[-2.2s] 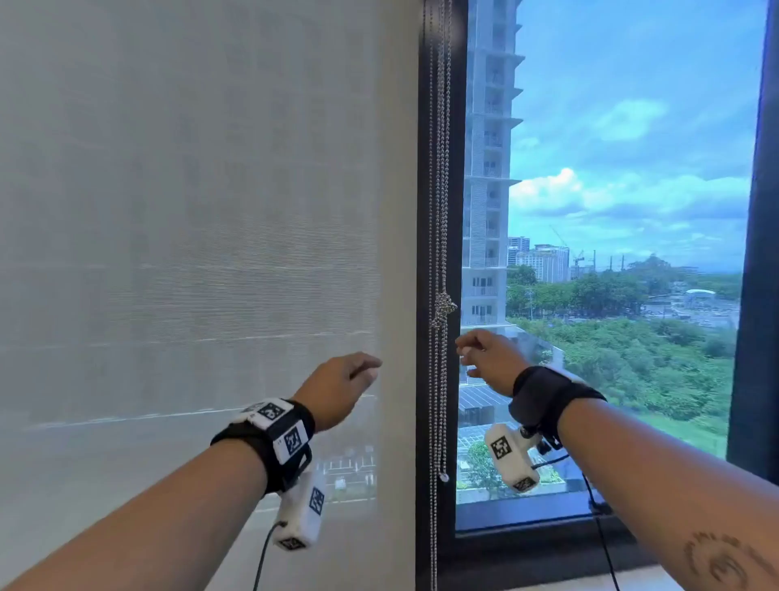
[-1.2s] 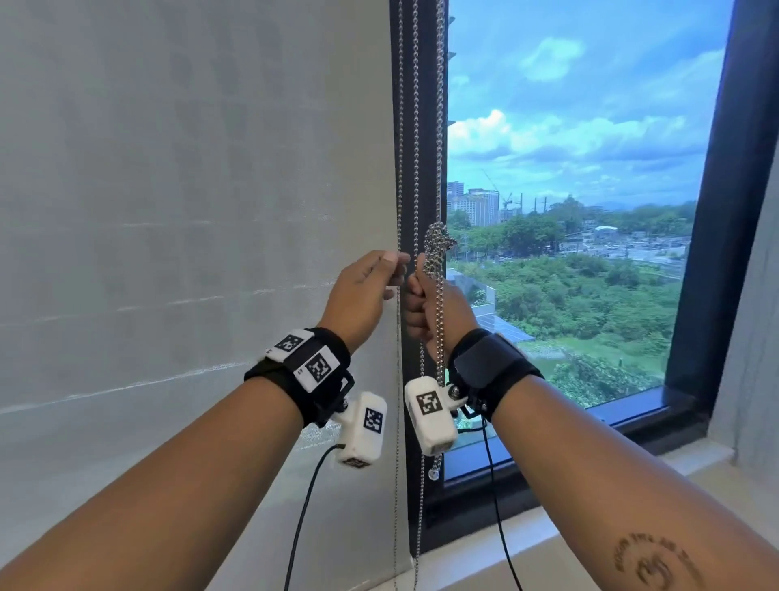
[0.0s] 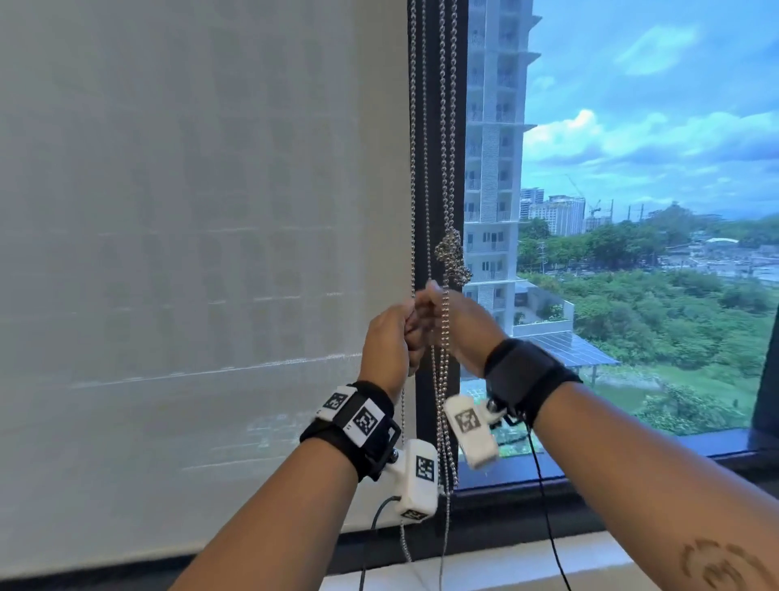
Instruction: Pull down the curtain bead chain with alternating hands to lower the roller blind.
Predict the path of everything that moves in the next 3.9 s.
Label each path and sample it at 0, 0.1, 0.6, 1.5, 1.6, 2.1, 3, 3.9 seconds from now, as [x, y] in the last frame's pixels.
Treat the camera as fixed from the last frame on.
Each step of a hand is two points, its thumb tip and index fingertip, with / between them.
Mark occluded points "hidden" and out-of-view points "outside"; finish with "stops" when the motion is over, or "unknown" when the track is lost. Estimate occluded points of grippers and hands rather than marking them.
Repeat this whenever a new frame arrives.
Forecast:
long silver bead chain: [413, 317] [414, 314] [424, 311] [417, 288] [417, 286] [423, 268] [420, 291] [415, 280]
beige roller blind: [202, 274] [207, 275] [224, 272] [228, 240] [230, 237] [224, 221] [222, 181] [206, 146]
left hand: [408, 306]/[409, 331] [412, 317]/[409, 341] [400, 345]/[428, 358] [417, 233]/[413, 264] [417, 239]/[412, 271] [431, 295]/[441, 310] [412, 189]/[436, 221] [416, 269]/[414, 304]
right hand: [423, 284]/[408, 313] [428, 251]/[405, 275] [438, 240]/[440, 281] [407, 331]/[415, 364] [417, 318]/[412, 339] [430, 163]/[417, 199] [418, 276]/[422, 308] [422, 203]/[404, 213]

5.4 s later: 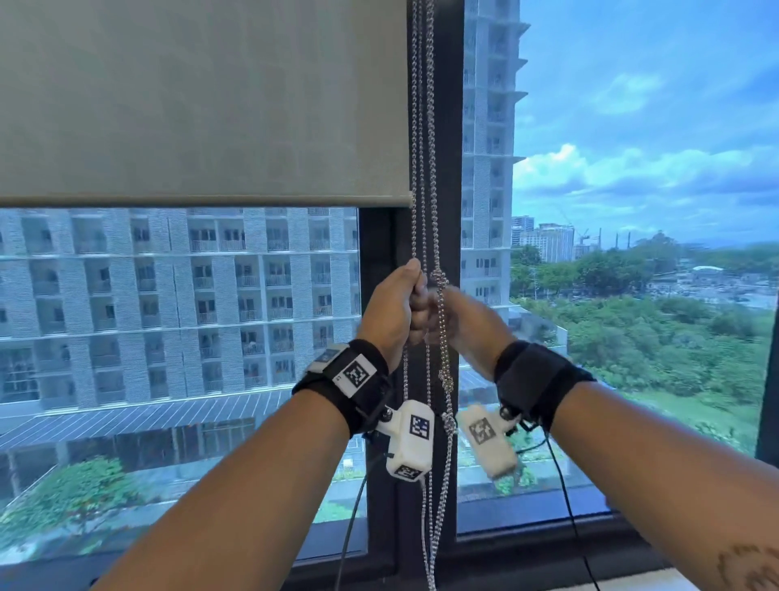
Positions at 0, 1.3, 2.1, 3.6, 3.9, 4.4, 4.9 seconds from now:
long silver bead chain: [414, 299] [415, 275] [413, 198] [417, 146] [410, 145] [419, 141] [414, 162]
beige roller blind: [203, 104] [191, 5] outside outside outside outside outside
left hand: [415, 262]/[418, 290] [407, 165]/[433, 182] [413, 191]/[413, 205] [419, 51]/[424, 84] [411, 74]/[412, 112] [427, 153]/[437, 167] [384, 155]/[400, 183]
right hand: [432, 294]/[418, 311] [418, 293]/[421, 321] [420, 119]/[408, 137] [409, 171]/[398, 207] [428, 130]/[416, 136] [429, 50]/[413, 98] [430, 111]/[429, 145]

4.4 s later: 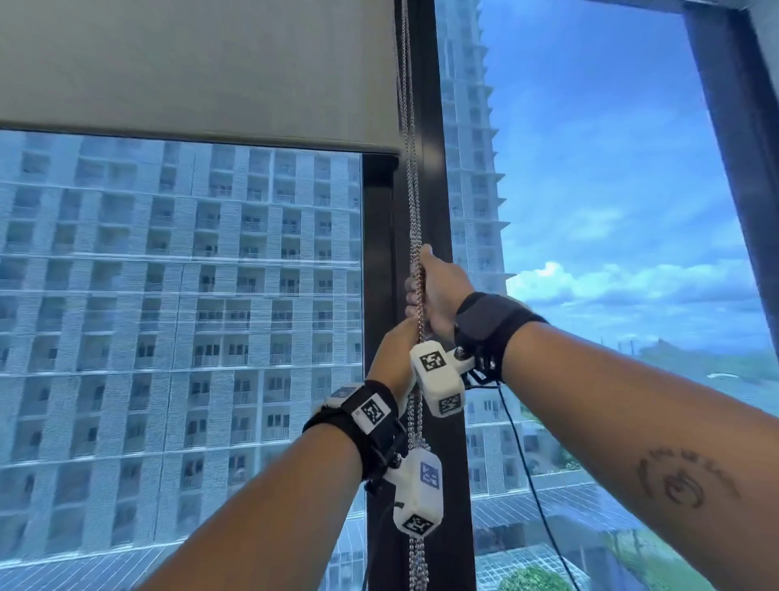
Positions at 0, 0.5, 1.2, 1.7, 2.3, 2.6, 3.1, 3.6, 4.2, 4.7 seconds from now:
long silver bead chain: [417, 311] [414, 327] [422, 321] [420, 296] [412, 307] [409, 294] [417, 250] [415, 239] [417, 241] [425, 258]
beige roller blind: [198, 71] [208, 54] [222, 44] [205, 12] outside outside outside outside outside outside
left hand: [425, 321]/[434, 335] [388, 321]/[402, 345] [420, 265]/[433, 283] [422, 296]/[432, 314] [388, 281]/[409, 302] [401, 227]/[417, 234] [413, 211]/[430, 221] [415, 251]/[427, 266] [415, 209]/[429, 231] [426, 232]/[437, 244]
right hand: [422, 243]/[411, 277] [425, 286]/[426, 316] [413, 352]/[405, 366] [419, 252]/[412, 260] [413, 297]/[409, 311] [410, 317]/[411, 337] [429, 253]/[426, 261] [420, 196]/[412, 202] [427, 212]/[432, 232] [432, 250]/[428, 264]

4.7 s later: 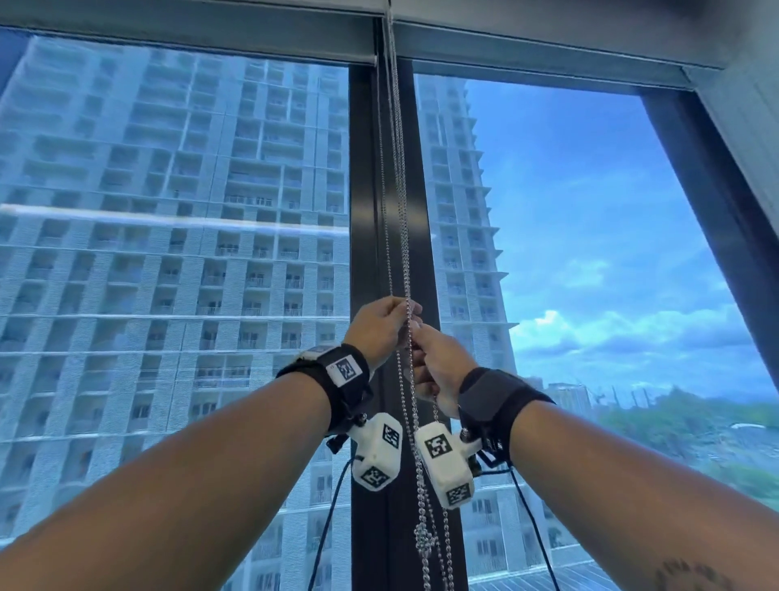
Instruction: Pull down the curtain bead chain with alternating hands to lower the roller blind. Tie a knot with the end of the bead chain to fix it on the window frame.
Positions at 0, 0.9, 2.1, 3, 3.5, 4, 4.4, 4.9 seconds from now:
long silver bead chain: [408, 329] [411, 465] outside outside [344, 553] [306, 439] [284, 470] [311, 496]
knotted silver bead chain: [424, 537] [424, 537] outside outside stops
left hand: [407, 304]/[419, 314] [409, 434]/[420, 448] [346, 571]/[364, 571] outside outside/[326, 562] [268, 464]/[267, 461] [314, 500]/[303, 511] [300, 510]/[307, 524]
right hand: [414, 320]/[410, 336] [398, 468]/[406, 470] [373, 478]/[372, 468] outside [361, 561]/outside [320, 451]/[316, 454] [290, 474]/[298, 464] [293, 495]/[306, 468]

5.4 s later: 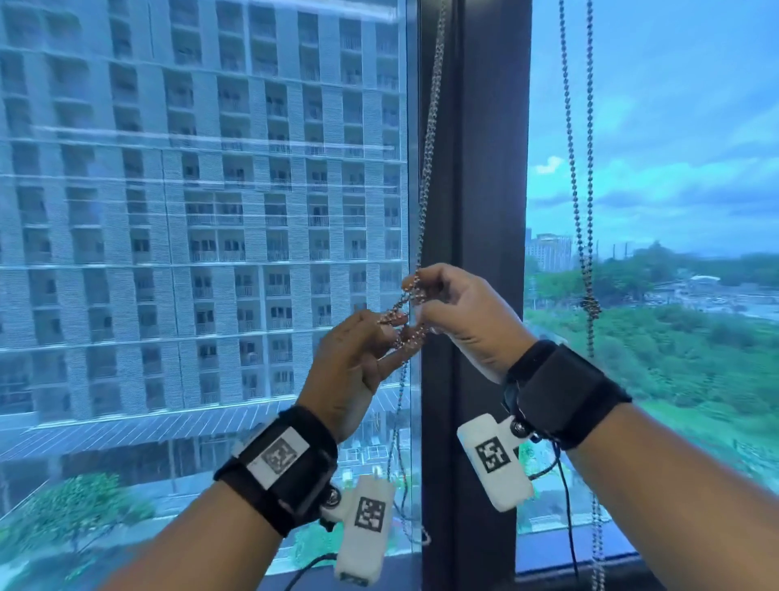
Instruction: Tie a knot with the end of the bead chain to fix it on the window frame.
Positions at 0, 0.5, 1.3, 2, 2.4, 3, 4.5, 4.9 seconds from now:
long silver bead chain: [409, 307] [404, 302] [411, 311] [427, 318] [443, 330] [426, 315] [411, 172] [413, 160]
left hand: [396, 329]/[392, 337] [353, 278]/[365, 294] [371, 320]/[354, 340] [256, 395]/[256, 394] [310, 403]/[305, 400] [410, 312]/[415, 314] [436, 145]/[418, 191] [404, 176]/[400, 192]
right hand: [417, 313]/[405, 287] [412, 324]/[403, 313] [421, 314]/[417, 320] [436, 320]/[435, 324] [438, 335]/[423, 308] [411, 343]/[419, 352] [423, 177]/[413, 172] [410, 156]/[421, 171]

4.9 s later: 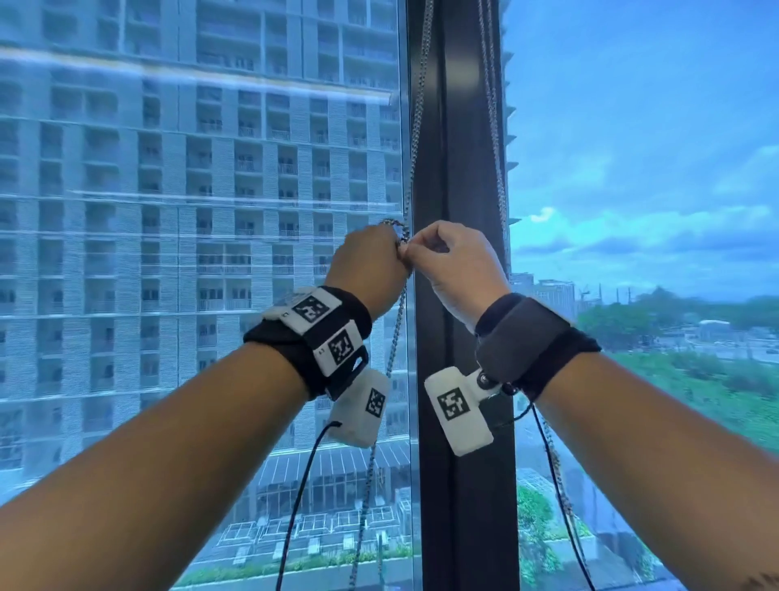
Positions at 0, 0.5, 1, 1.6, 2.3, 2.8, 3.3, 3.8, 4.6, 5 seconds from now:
long silver bead chain: [403, 246] [409, 241] [404, 248] [389, 250] [410, 292] [419, 307] [434, 313] [438, 322] [426, 320] [414, 295]
left hand: [396, 258]/[393, 271] [411, 239]/[411, 236] [397, 226]/[386, 245] [358, 219]/[369, 238] [400, 330]/[376, 334] [350, 439]/[339, 430] [366, 383]/[358, 396] [427, 332]/[416, 317] [435, 326]/[424, 339] [392, 290]/[394, 295]
right hand: [400, 245]/[410, 255] [408, 254]/[429, 264] [419, 260]/[427, 267] [399, 263]/[403, 263] [410, 292]/[421, 284] [418, 294]/[427, 289] [435, 300]/[438, 299] [437, 302]/[444, 301] [429, 300]/[440, 301] [429, 297]/[434, 307]

